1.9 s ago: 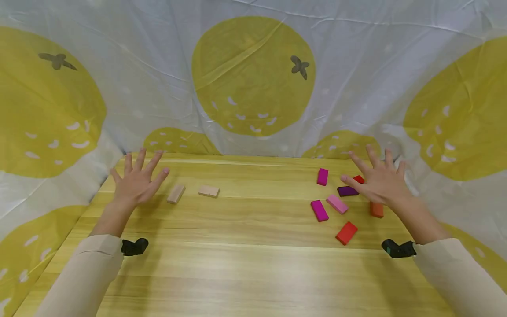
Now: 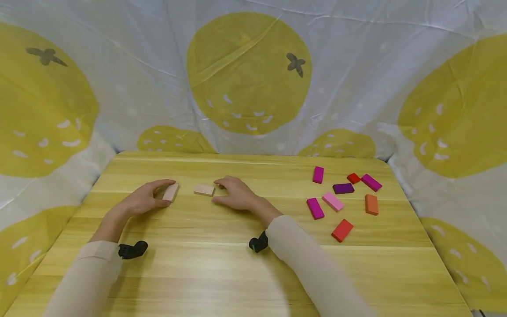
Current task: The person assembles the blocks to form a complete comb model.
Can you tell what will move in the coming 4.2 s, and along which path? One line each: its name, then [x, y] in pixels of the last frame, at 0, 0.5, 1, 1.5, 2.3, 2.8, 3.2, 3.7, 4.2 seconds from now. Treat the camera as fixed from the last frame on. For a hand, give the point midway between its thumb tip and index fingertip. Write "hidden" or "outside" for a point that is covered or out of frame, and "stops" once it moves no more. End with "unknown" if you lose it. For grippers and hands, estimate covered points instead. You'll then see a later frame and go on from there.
plain wooden block: [170, 192] [170, 189] [193, 167] [220, 163] [227, 169] [232, 167] [242, 167] [250, 167] [251, 166]
plain wooden block: [204, 189] [210, 187] [234, 186] [245, 192] [245, 195] [239, 194] [240, 187] [251, 181] [251, 181]
left hand: [167, 193] [167, 190] [189, 167] [217, 163] [222, 167] [225, 166] [236, 167] [243, 167] [244, 167]
right hand: [207, 192] [211, 190] [234, 189] [245, 195] [241, 194] [235, 193] [237, 187] [248, 183] [248, 182]

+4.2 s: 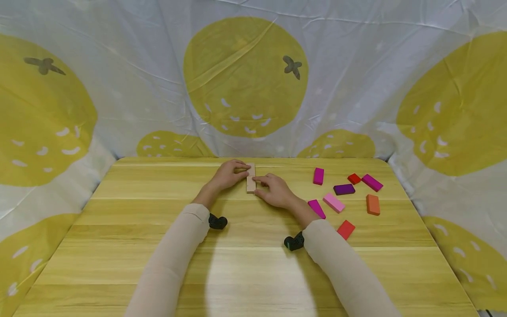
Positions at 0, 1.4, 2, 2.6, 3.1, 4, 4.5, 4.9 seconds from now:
magenta block: [317, 209] [317, 209] [317, 209] [317, 209] [316, 210] [311, 206] [294, 201] [274, 203]
right hand: [248, 185] [269, 182] [294, 185] [309, 198] [309, 209] [305, 208] [287, 203] [267, 205]

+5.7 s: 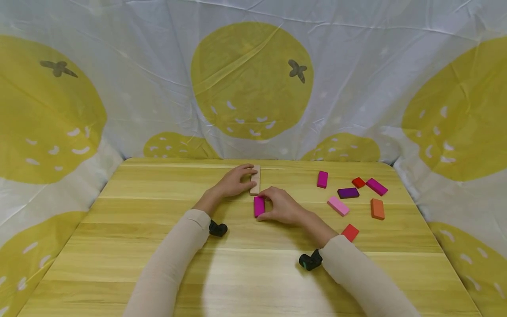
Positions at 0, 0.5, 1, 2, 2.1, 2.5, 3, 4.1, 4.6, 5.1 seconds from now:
right hand: [251, 207] [251, 204] [252, 204] [253, 203] [255, 202] [267, 199] [285, 193] [315, 187] [329, 179] [342, 177]

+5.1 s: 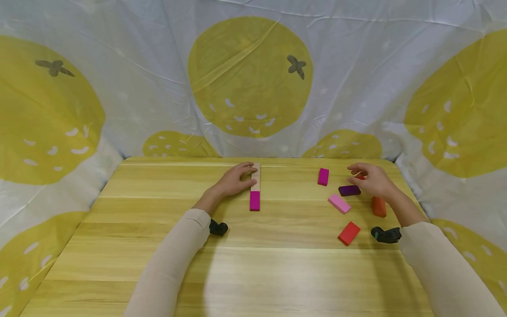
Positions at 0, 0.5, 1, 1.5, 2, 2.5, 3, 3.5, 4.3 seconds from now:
small red square block: [360, 178] [359, 179] [360, 180] [361, 177] [355, 175] [346, 177] [339, 178] [331, 179] [315, 185]
right hand: [343, 174] [353, 177] [355, 181] [354, 180] [348, 178] [339, 180] [332, 181] [325, 182] [309, 188]

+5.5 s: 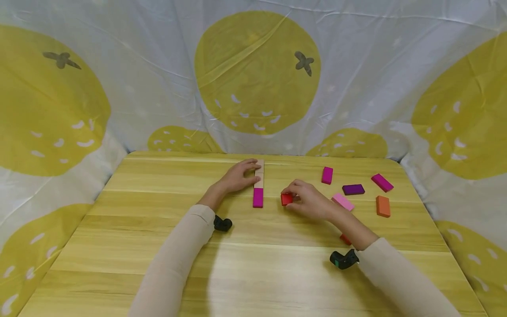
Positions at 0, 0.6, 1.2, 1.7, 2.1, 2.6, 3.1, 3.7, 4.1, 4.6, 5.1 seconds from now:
small red square block: [287, 199] [268, 209] [262, 214] [259, 214] stops
right hand: [279, 202] [259, 213] [254, 218] [251, 218] [253, 218] [253, 218] [253, 216] [254, 214] [268, 210] [301, 210] [327, 229]

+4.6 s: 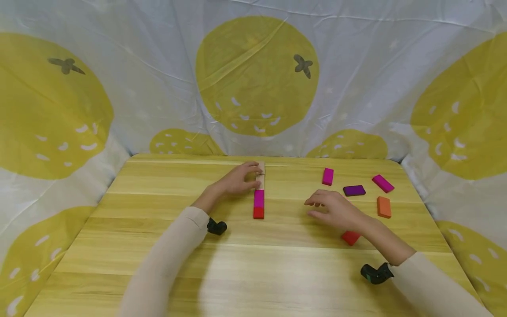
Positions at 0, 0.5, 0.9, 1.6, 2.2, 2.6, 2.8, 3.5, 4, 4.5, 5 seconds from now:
red rectangular block: [351, 237] [351, 237] [353, 234] [336, 233] [297, 233] [267, 241] [261, 241] [262, 236] [258, 230] stops
left hand: [256, 179] [257, 199] [257, 199] unknown
right hand: [301, 211] [328, 229] [336, 239] [324, 238] [287, 239] [259, 246] [255, 247] [260, 238] [257, 233] stops

